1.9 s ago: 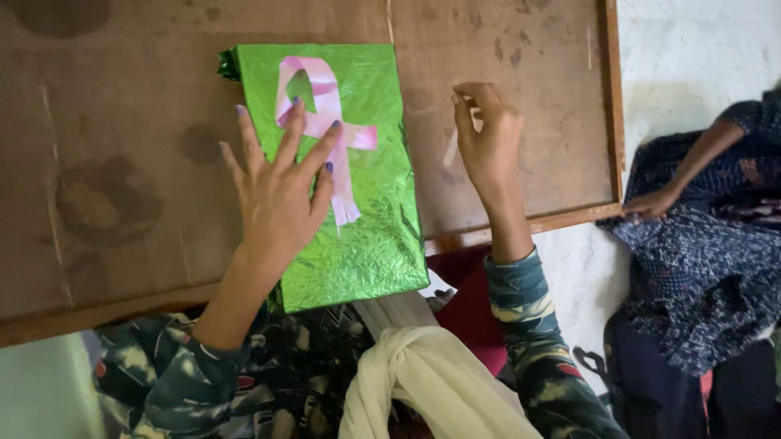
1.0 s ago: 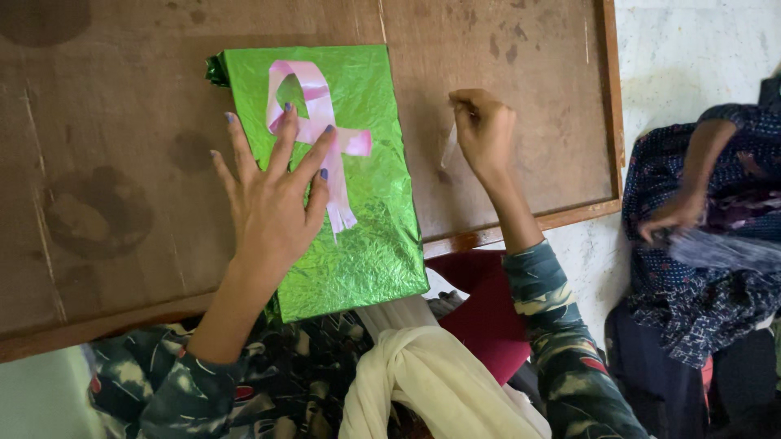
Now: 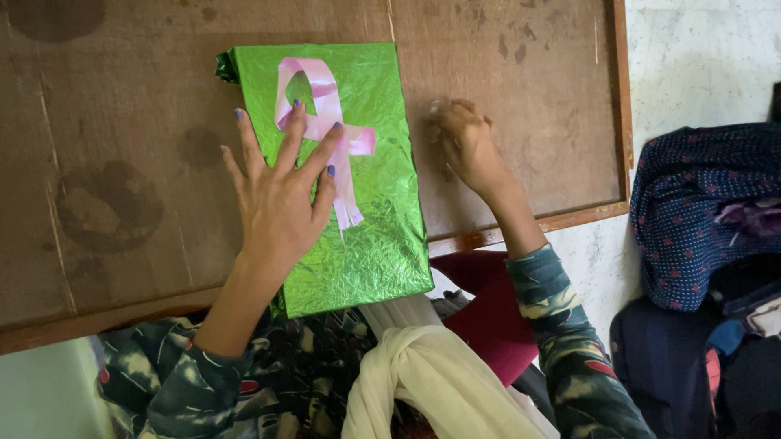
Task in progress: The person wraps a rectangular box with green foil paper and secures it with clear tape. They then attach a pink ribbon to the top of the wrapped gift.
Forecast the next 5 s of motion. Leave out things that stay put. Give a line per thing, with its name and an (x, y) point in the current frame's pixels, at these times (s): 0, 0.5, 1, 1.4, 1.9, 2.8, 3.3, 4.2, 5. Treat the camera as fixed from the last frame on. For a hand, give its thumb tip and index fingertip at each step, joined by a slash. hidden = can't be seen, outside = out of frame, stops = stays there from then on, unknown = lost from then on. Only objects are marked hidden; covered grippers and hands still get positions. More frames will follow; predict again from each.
box wrapped in green foil: (336, 178) (336, 178) (336, 178) (336, 178) (336, 178) (336, 178) (336, 178) (313, 160) (252, 98)
pink satin ribbon: (326, 130) (326, 130) (326, 130) (298, 140) (249, 142) (177, 196) (181, 224) stops
left hand: (329, 178)/(336, 132) (331, 178)/(337, 131) (327, 172)/(324, 125) (285, 146)/(276, 131) (230, 134)/(219, 121) (137, 191)/(119, 164) (237, 163)/(222, 138) (228, 131)/(196, 137) (207, 135)/(196, 144)
right hand: (444, 135)/(430, 116) (430, 142)/(441, 84) (417, 140)/(415, 93) (401, 126)/(403, 102) (393, 126)/(397, 112) (387, 125)/(390, 111) (421, 122)/(421, 88) (405, 127)/(385, 114) (411, 123)/(420, 91)

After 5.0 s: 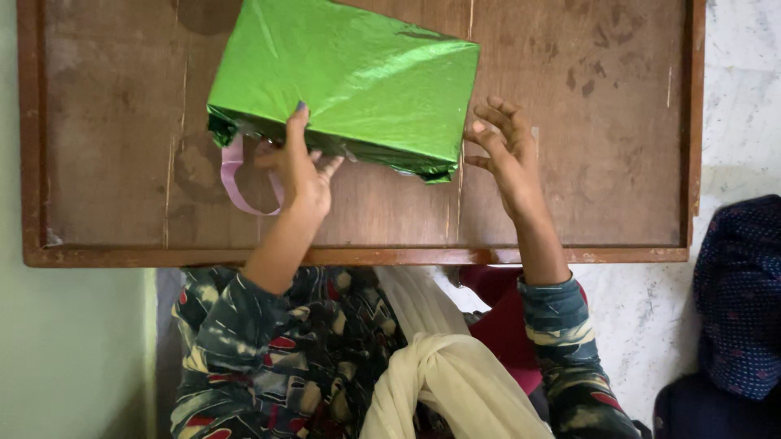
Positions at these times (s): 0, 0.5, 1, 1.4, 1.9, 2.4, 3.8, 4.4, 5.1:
box wrapped in green foil: (345, 88) (373, 94) stops
crinkled clear tape strip: hidden hidden hidden hidden hidden (377, 178) (423, 216) (429, 221) (428, 221)
left hand: (303, 115)/(291, 124) (394, 185)/(397, 175) (353, 168)/(351, 157) (361, 165)/(357, 157) (380, 207)/(382, 194) (384, 216)/(385, 201) (407, 211)/(401, 209) (412, 221)/(404, 214) (391, 201)/(381, 201)
right hand: (481, 127)/(496, 101) (462, 134)/(482, 109) (417, 168)/(423, 141) (419, 170)/(422, 143) (421, 168)/(425, 141) (421, 167)/(424, 141) (445, 221)/(440, 221) (441, 224)/(460, 231) (497, 163)/(502, 178)

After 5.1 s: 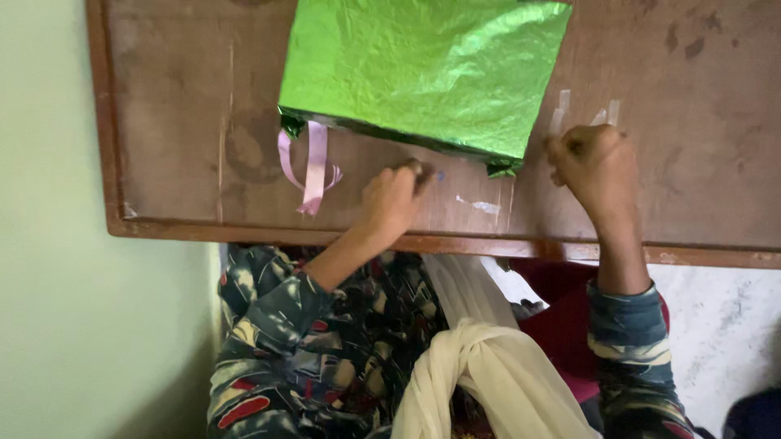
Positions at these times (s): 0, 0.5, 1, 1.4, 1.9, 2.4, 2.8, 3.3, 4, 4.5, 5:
box wrapped in green foil: (421, 73) (421, 73) (399, 74) (381, 81) (372, 77) (367, 63) (383, 97) (413, 81) (401, 81) stops
clear tape piece: hidden hidden hidden hidden hidden hidden (400, 89) (412, 117) (407, 165) (405, 191) (396, 200)
left hand: (431, 179)/(420, 178) (398, 152)/(400, 147) (398, 149)/(401, 143) (403, 145)/(404, 140) (384, 124)/(390, 119) (368, 92)/(374, 88) (368, 98)/(376, 96) (387, 125)/(393, 115) (378, 204)/(393, 193) (378, 212)/(390, 202) (375, 221)/(380, 213)
right hand: (552, 138)/(558, 155) (454, 149)/(496, 70) (472, 160)/(469, 89) (486, 151)/(487, 87) (461, 157)/(499, 100) (455, 154)/(504, 81) (503, 130)/(557, 79) (548, 98)/(554, 81) (531, 126)/(539, 121) (427, 218)/(406, 191) (425, 209)/(410, 194)

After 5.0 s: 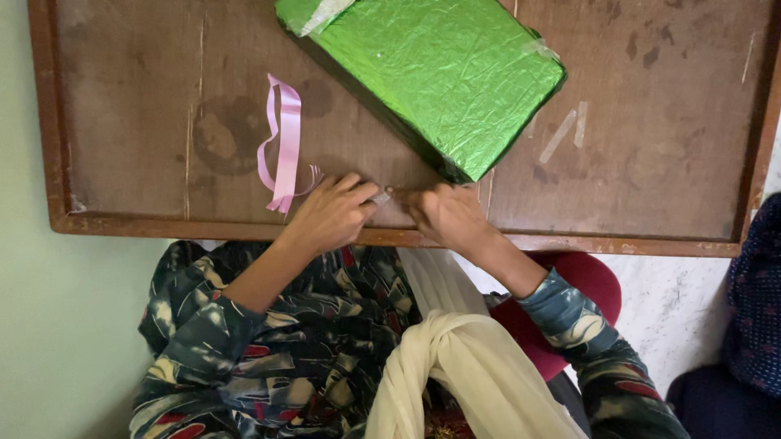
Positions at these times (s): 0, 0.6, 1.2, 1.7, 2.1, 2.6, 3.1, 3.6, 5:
short clear tape strip: hidden hidden hidden hidden hidden hidden (435, 191) hidden (352, 152)
left hand: (360, 218)/(365, 211) (400, 182)/(404, 171) (431, 165)/(430, 154) (428, 161)/(431, 150) (432, 177)/(437, 170) (421, 219)/(433, 209) (418, 212)/(427, 206) (414, 215)/(424, 208) (346, 151)/(334, 134)
right hand: (412, 206)/(396, 192) (516, 116)/(502, 101) (477, 127)/(483, 106) (471, 125)/(475, 101) (472, 125)/(478, 98) (471, 126)/(478, 102) (437, 206)/(440, 156) (438, 188)/(435, 157) (366, 220)/(365, 177)

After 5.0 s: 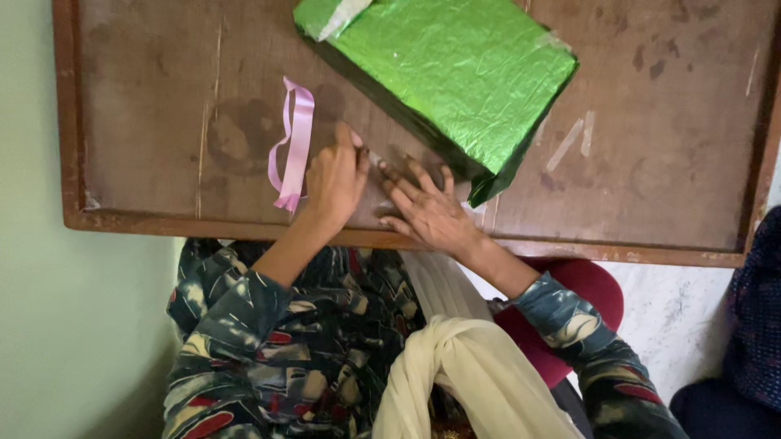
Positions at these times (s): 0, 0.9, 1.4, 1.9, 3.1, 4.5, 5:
box wrapped in green foil: (442, 76) (452, 55) (467, 72) (439, 86) (426, 98) stops
short clear tape strip: (552, 41) (552, 41) (519, 106) (493, 157) (534, 140) (534, 193) hidden
left hand: (364, 154)/(352, 137) (463, 183)/(471, 139) (442, 179)/(450, 161) (396, 134)/(393, 148) (462, 202)/(483, 131) stops
right hand: (383, 222)/(383, 179) (529, 111)/(585, 67) (541, 108)/(572, 80) (499, 148)/(493, 145) (535, 157)/(531, 154) (526, 197)/(562, 176) (515, 182)/(510, 152)

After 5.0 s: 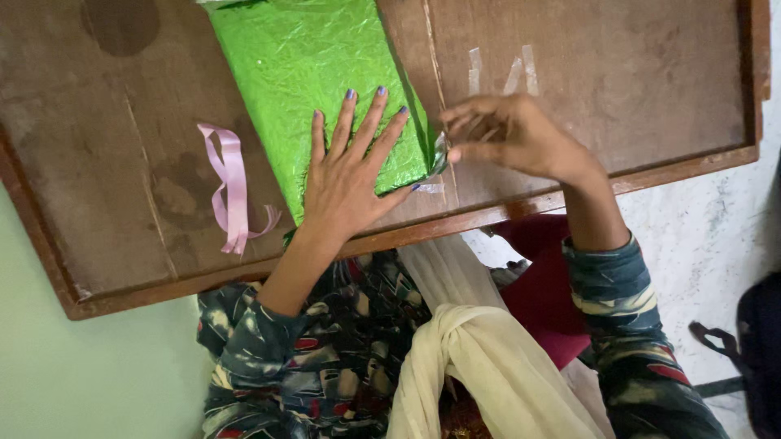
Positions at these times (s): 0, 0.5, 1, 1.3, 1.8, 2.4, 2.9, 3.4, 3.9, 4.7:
box wrapped in green foil: (323, 98) (323, 98) (323, 98) (323, 98) (323, 98) (323, 98) (323, 98) (323, 98) (342, 91) (344, 81)
small clear tape piece: hidden (437, 149) (461, 178) (478, 192) (546, 92) (577, 75) (593, 57) (595, 57) hidden hidden
left hand: (415, 188)/(405, 111) (415, 191)/(422, 124) (410, 188)/(431, 137) (409, 188)/(432, 134) (411, 187)/(431, 134) (412, 190)/(432, 135) (414, 193)/(435, 138) (414, 192)/(431, 139) (409, 208)/(440, 164) (315, 171)/(336, 195)
right hand: (457, 154)/(445, 120) (444, 149)/(436, 140) (474, 181)/(460, 178) (487, 196)/(479, 196) (550, 92)/(558, 80) (592, 59)/(584, 56) (609, 54)/(597, 41) (596, 58)/(596, 33) (522, 58)/(538, 20) (509, 66)/outside

